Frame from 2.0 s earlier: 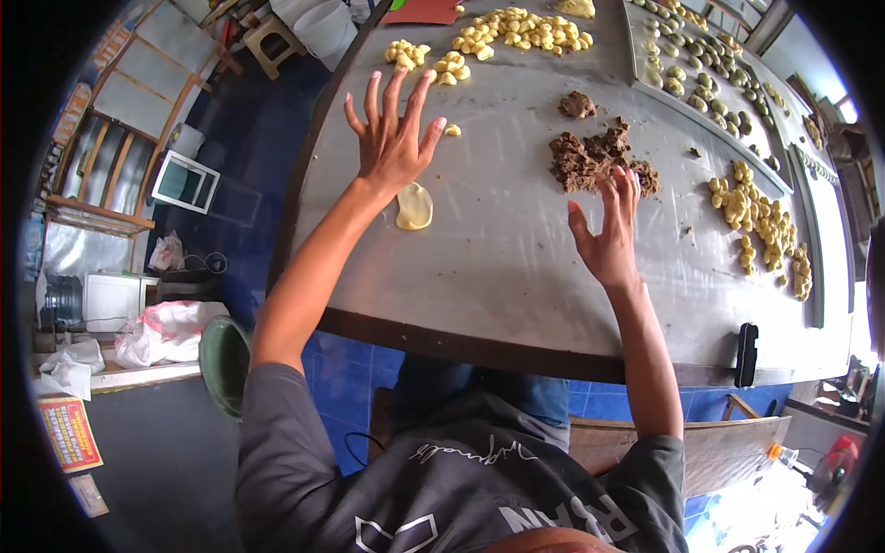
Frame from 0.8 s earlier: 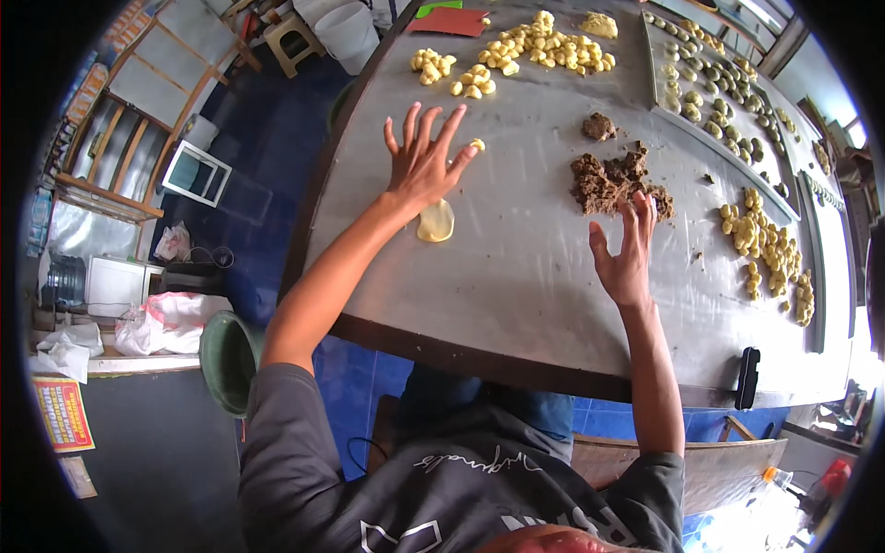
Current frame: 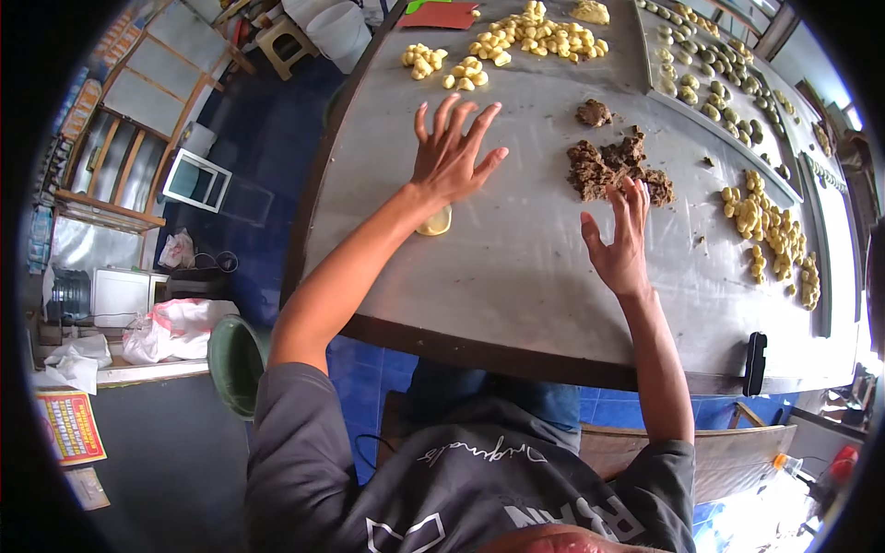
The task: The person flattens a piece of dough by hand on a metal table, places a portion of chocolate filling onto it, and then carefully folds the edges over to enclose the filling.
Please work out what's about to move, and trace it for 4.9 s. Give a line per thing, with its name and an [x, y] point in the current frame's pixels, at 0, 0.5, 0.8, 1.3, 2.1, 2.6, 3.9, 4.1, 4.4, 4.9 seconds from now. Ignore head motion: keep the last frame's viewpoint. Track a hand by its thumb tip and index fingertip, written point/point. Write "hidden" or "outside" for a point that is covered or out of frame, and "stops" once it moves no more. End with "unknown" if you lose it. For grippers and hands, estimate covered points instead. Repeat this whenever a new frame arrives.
flattened pale yellow dough piece: [434, 218] [438, 212] [436, 212] [431, 212] [434, 210] [434, 208] [438, 221] [433, 214] [439, 222] [446, 240]
left hand: [502, 144]/[496, 103] [497, 136]/[486, 93] [491, 141]/[476, 95] [474, 137]/[457, 97] [456, 137]/[432, 94] [450, 148]/[424, 107] [468, 166]/[444, 123] [453, 166]/[430, 125] [467, 177]/[446, 135] [478, 189]/[478, 160]
right hand: [583, 218]/[602, 186] [571, 220]/[587, 188] [571, 221]/[586, 190] [567, 217]/[581, 185] [574, 219]/[587, 189] [575, 218]/[589, 188] [584, 219]/[600, 188] stops

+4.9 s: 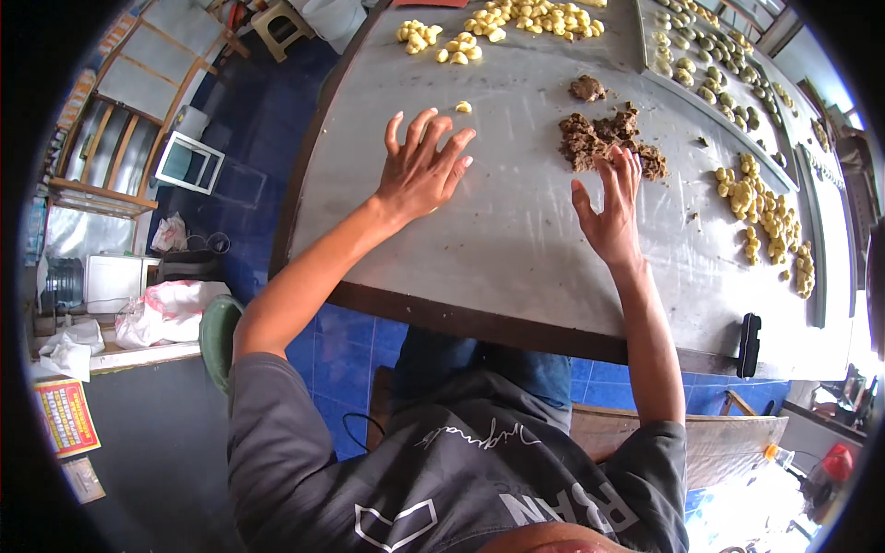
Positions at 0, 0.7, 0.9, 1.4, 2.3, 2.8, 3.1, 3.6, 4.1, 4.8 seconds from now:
flattened pale yellow dough piece: [433, 209] [430, 199] [424, 193] [434, 199] [428, 193] [420, 185] [418, 186] [434, 212] [431, 207] [413, 172]
left hand: [465, 158]/[466, 129] [480, 140]/[477, 110] [482, 123]/[479, 93] [459, 162]/[443, 121] [439, 150]/[416, 116] [424, 129]/[399, 99] [435, 129]/[411, 97] [465, 160]/[470, 136] [462, 151]/[484, 142] [524, 193]/[513, 138]

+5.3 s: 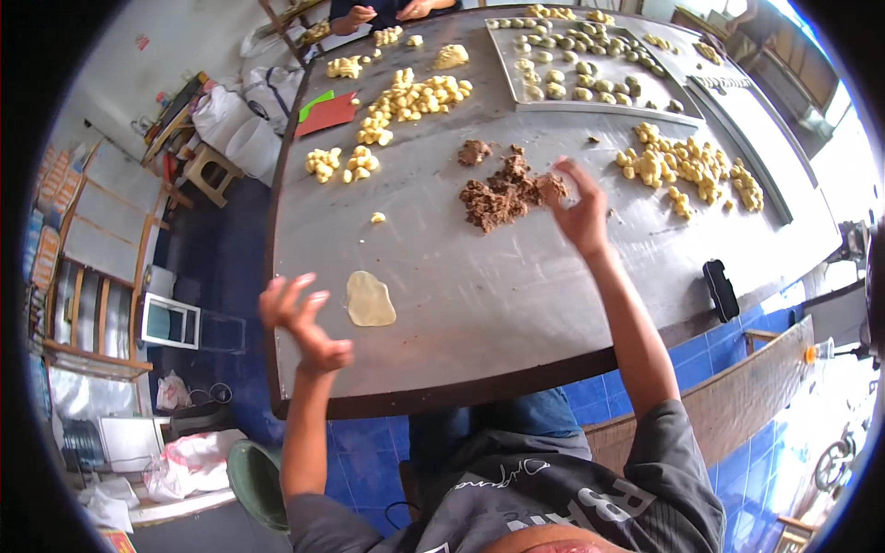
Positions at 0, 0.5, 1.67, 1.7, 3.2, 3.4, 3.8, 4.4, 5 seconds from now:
portion of chocolate filling: hidden [516, 170] [530, 132] [528, 129] [420, 288] [410, 344] [469, 253] [457, 266] [460, 243]
left hand: [346, 339]/[319, 289] [288, 341]/[270, 321] [289, 333]/[278, 313] [290, 333]/[278, 313] [292, 332]/[278, 315] stops
right hand: [544, 184]/[553, 167] [521, 185]/[506, 157] [529, 146]/[525, 140] [528, 144]/[524, 138] [420, 304]/[415, 291] [412, 350]/[408, 338] [459, 261]/[465, 247] [449, 271]/[450, 267] [451, 253]/[451, 244]

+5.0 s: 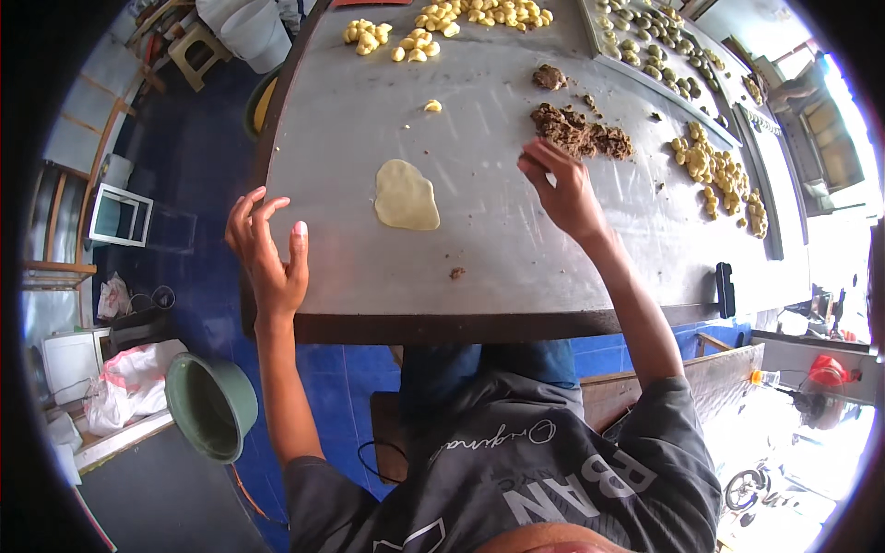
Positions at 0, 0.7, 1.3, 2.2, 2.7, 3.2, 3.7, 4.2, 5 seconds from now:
portion of chocolate filling: [535, 162] [524, 183] [535, 169] [498, 159] [506, 164] [514, 170] [518, 175] [505, 171] [511, 170]
left hand: [302, 222]/[286, 200] [302, 223]/[287, 202] [306, 221]/[298, 200] [304, 230]/[299, 205] [299, 227]/[295, 199] [307, 230]/[300, 199] [309, 230]/[298, 193] [309, 228]/[291, 180] [313, 231]/[294, 181]
right hand: [521, 169]/[523, 159] [520, 198]/[504, 172] [523, 194]/[516, 141] [484, 175]/[483, 142] [487, 179]/[482, 154] [505, 190]/[488, 166] [502, 184]/[497, 156] [495, 182]/[489, 152] [489, 186]/[496, 141]

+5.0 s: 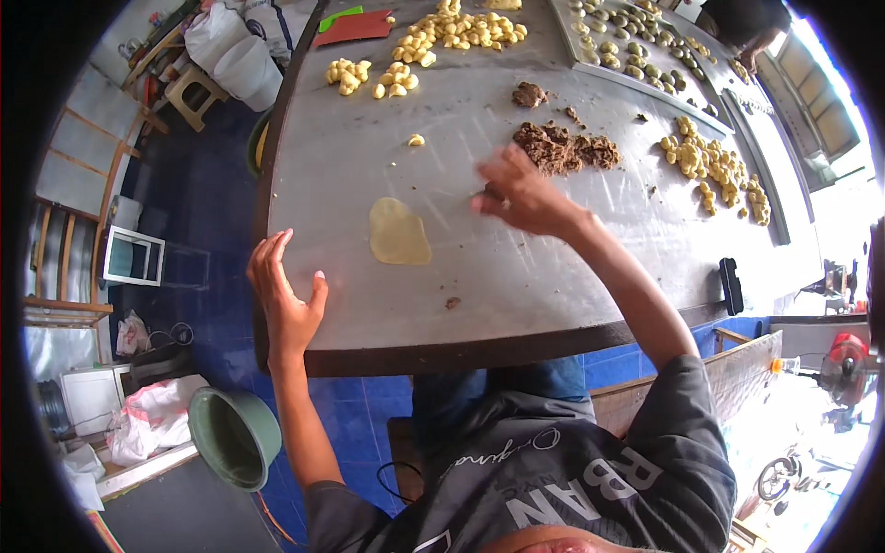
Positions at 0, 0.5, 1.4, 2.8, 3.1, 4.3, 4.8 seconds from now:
portion of chocolate filling: [491, 198] [493, 199] [491, 194] [508, 203] [504, 202] [481, 194] [480, 201]
left hand: [312, 276]/[288, 232] [316, 278]/[294, 233] [317, 279]/[305, 239] [556, 150]/[526, 93] [513, 221]/[520, 200] [481, 210]/[487, 190] [477, 222]/[488, 198]
right hand: [473, 216]/[476, 169] [493, 214]/[469, 178] [472, 210]/[472, 165] [584, 150]/[611, 122] [584, 152]/[603, 124] [583, 161]/[595, 131] [582, 160]/[592, 132]

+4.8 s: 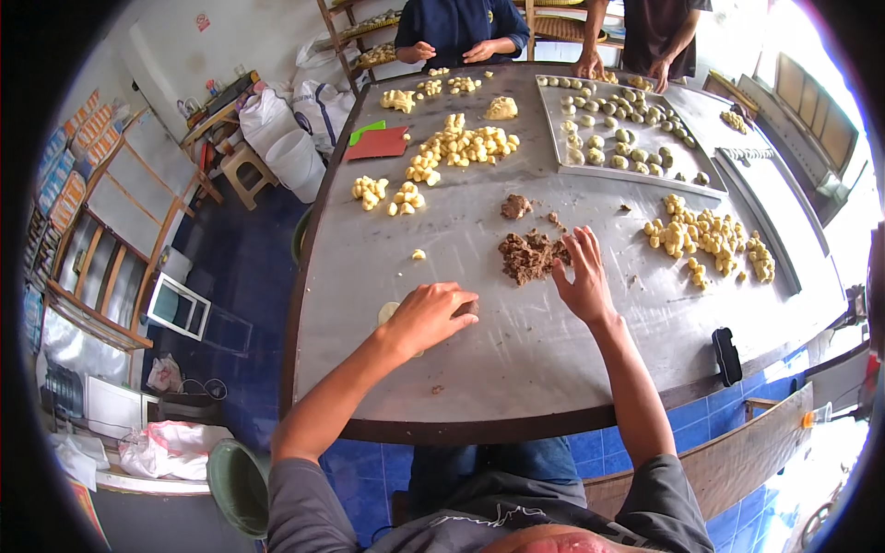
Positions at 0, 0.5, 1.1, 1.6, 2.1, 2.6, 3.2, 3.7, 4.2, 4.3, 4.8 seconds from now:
portion of chocolate filling: [463, 307] [459, 319] [457, 317] [453, 319] [446, 316] [454, 313] [459, 318] [457, 326] [464, 322] stops
left hand: [461, 324]/[472, 304] [467, 326]/[471, 312] [461, 332]/[468, 316] [459, 327]/[462, 311] [451, 327]/[459, 303] [459, 332]/[464, 309] [464, 329]/[471, 308] [467, 333]/[477, 315] [478, 340]/[481, 299] [482, 343]/[476, 289] [487, 345]/[473, 288]

